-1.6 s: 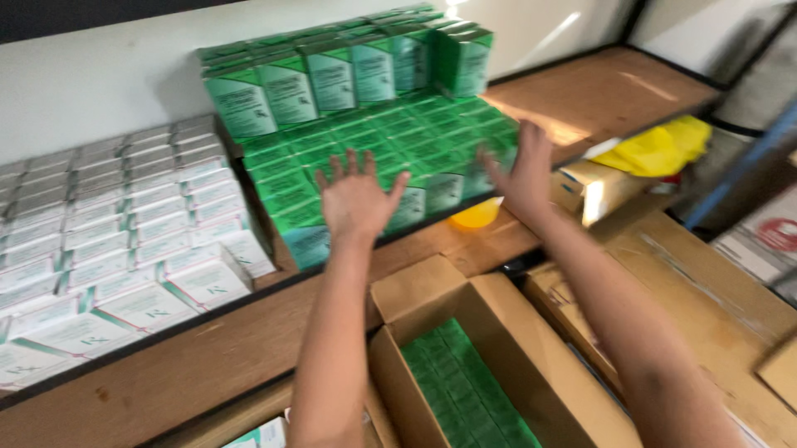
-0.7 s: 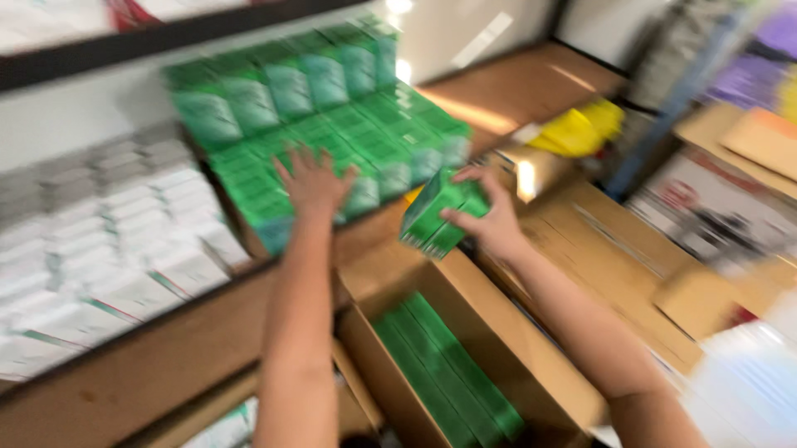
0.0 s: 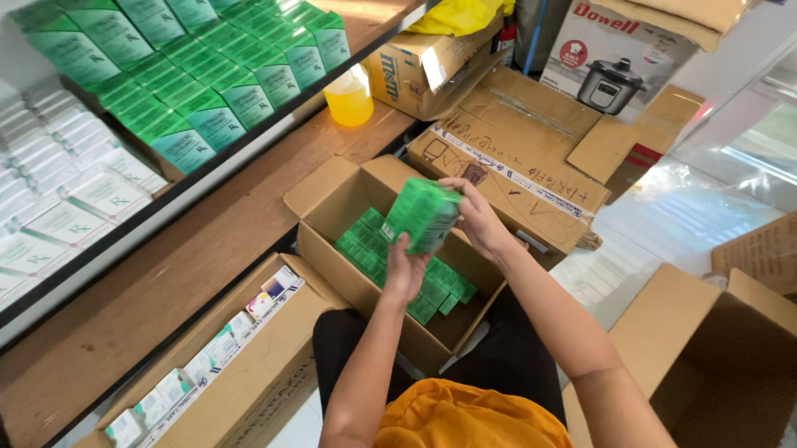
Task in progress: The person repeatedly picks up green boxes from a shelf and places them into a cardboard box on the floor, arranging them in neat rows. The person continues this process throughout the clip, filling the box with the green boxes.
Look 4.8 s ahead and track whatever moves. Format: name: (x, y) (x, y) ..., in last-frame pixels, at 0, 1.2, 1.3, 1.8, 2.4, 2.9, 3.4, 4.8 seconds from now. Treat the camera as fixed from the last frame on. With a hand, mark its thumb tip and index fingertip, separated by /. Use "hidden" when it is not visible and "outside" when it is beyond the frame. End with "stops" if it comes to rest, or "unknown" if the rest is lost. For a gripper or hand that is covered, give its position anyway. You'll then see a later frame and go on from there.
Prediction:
pair of green medicine boxes: (421, 215) (427, 237) (428, 243) (451, 301) (451, 315) (456, 307) (454, 319) hidden
left hand: (408, 228)/(411, 216) (434, 264)/(404, 238) (435, 269)/(407, 239) (415, 259)/(396, 239) (416, 256)/(401, 239) (415, 256)/(402, 240) (415, 257)/(402, 243) (223, 101)/(184, 77)
right hand: (452, 204)/(445, 179) (441, 241)/(443, 207) (431, 243)/(437, 212) (444, 308)/(464, 285) (441, 339)/(462, 316) (454, 313)/(477, 289) (431, 323)/(451, 322) (383, 241)/(375, 223)

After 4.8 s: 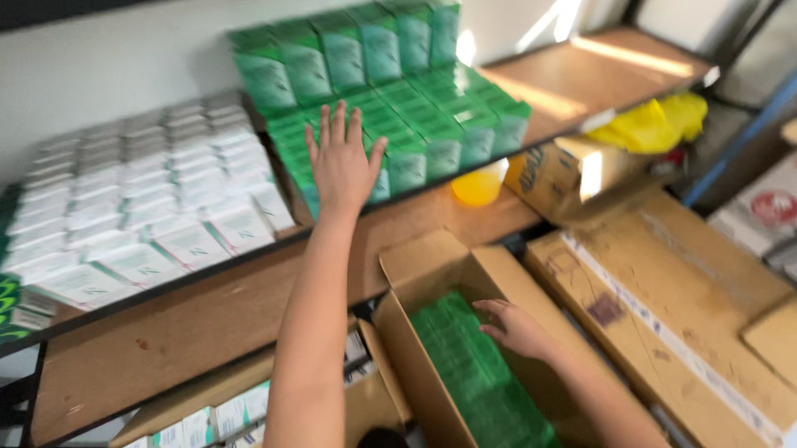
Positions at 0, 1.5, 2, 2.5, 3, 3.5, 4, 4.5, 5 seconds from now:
pair of green medicine boxes: hidden (276, 58) (513, 294) (521, 415) (490, 361) (526, 358) (571, 386) (557, 385) (541, 379)
left hand: (383, 143)/(355, 111) (347, 134)/(317, 114) (398, 227)/(419, 213) (482, 367)/(493, 350) (449, 359)/(455, 330) (493, 389)/(463, 349) outside/(526, 381) (547, 426)/(518, 370) (515, 407)/(494, 345)
right hand: (481, 329)/(475, 304) (315, 66)/(294, 26) (556, 309)/(550, 290) outside outside/(578, 409) (589, 401)/(572, 347) (610, 415)/(580, 366) (624, 377)/(595, 337) (558, 385)/(563, 358)

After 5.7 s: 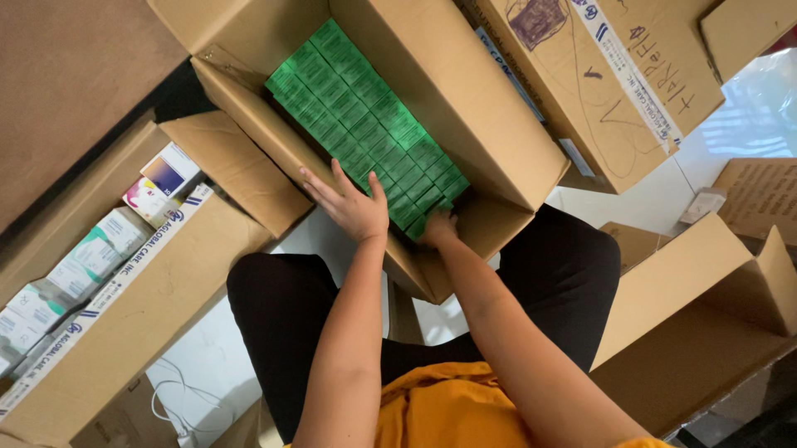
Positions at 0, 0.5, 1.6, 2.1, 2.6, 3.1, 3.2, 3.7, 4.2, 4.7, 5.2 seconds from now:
left hand: (370, 170)/(331, 156) (374, 174)/(341, 164) (377, 173)/(346, 164) (380, 177)/(350, 168) (381, 175)/(353, 167) (381, 174)/(354, 166) (382, 173)/(355, 165) (381, 192)/(358, 181) unknown
right hand: (415, 242)/(437, 206) (447, 208)/(458, 198) (401, 232)/(417, 230) (402, 222)/(410, 212) (415, 216)/(424, 203) (465, 196)/(442, 184) (464, 197)/(439, 189) (424, 178)/(445, 175) (333, 92)/(324, 30) unknown

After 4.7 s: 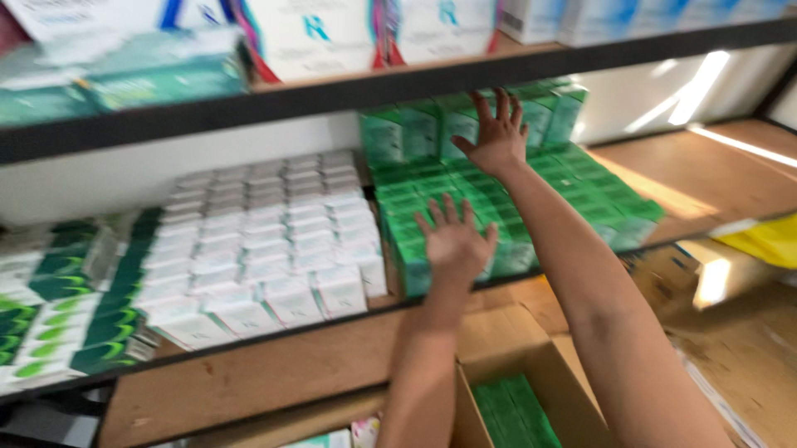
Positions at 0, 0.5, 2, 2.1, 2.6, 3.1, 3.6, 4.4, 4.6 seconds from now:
pair of green medicine boxes: (486, 122) (466, 122) outside outside outside outside outside outside outside
left hand: (492, 225)/(462, 197) (488, 225)/(459, 201) outside outside outside outside outside outside outside
right hand: (458, 144)/(478, 96) (442, 147)/(473, 106) outside outside outside outside outside outside outside

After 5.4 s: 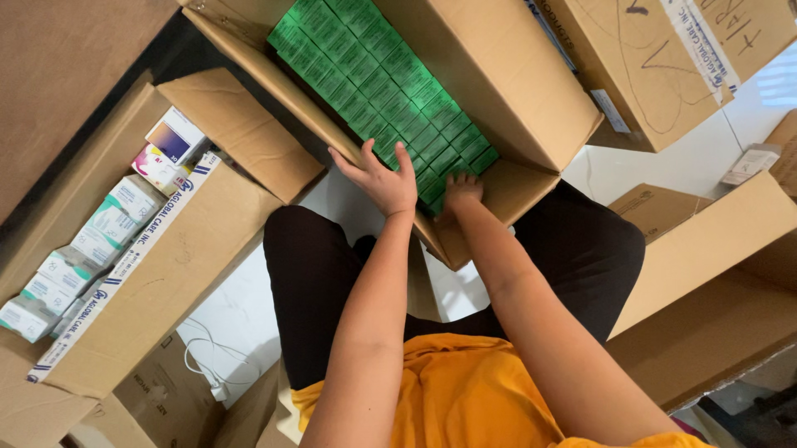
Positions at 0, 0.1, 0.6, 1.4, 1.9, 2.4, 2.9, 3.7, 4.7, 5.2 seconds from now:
green medicine box: hidden hidden hidden hidden hidden hidden hidden outside (186, 210) (384, 254)
green medicine box: hidden hidden hidden hidden hidden hidden hidden outside (421, 192) (463, 260)
left hand: (398, 144)/(370, 138) (398, 144)/(370, 138) (398, 148)/(374, 143) (399, 155)/(370, 149) (400, 160)/(372, 148) (407, 176)/(381, 159) (195, 76)/(106, 10) outside (13, 238)/(30, 130) (312, 265)/(360, 184)
right hand: (439, 223)/(453, 175) (443, 220)/(454, 180) (430, 214)/(428, 213) (413, 212)/(408, 212) (413, 186)/(412, 165) (399, 233)/(400, 209) (409, 246)/(406, 224) unknown

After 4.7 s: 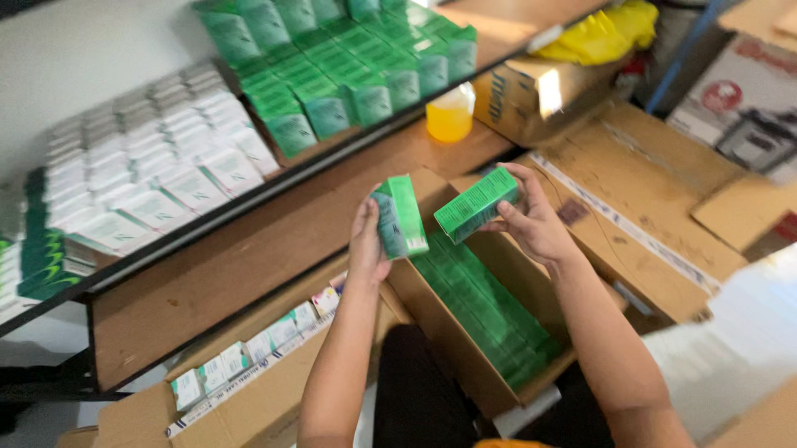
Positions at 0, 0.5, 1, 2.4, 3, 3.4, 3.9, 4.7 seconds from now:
green medicine box: (400, 218) (469, 239) (465, 242) (461, 279) (467, 257) (472, 255) (481, 253) (493, 292)
green medicine box: (477, 205) (509, 260) hidden hidden (524, 258) (501, 250) (502, 244) (515, 293)
left hand: (373, 201)/(379, 187) (443, 215)/(457, 202) (447, 244)/(458, 241) (441, 261)/(454, 255) (439, 243)/(471, 235) (446, 241)/(477, 235) (459, 237)/(465, 229) (507, 294)/(482, 254)
right hand: (498, 204)/(501, 168) (532, 238)/(517, 213) (473, 304)/(475, 299) (485, 409)/(475, 383) (552, 267)/(529, 258) (523, 261)/(507, 262) (513, 277)/(516, 243) (522, 281)/(517, 265)

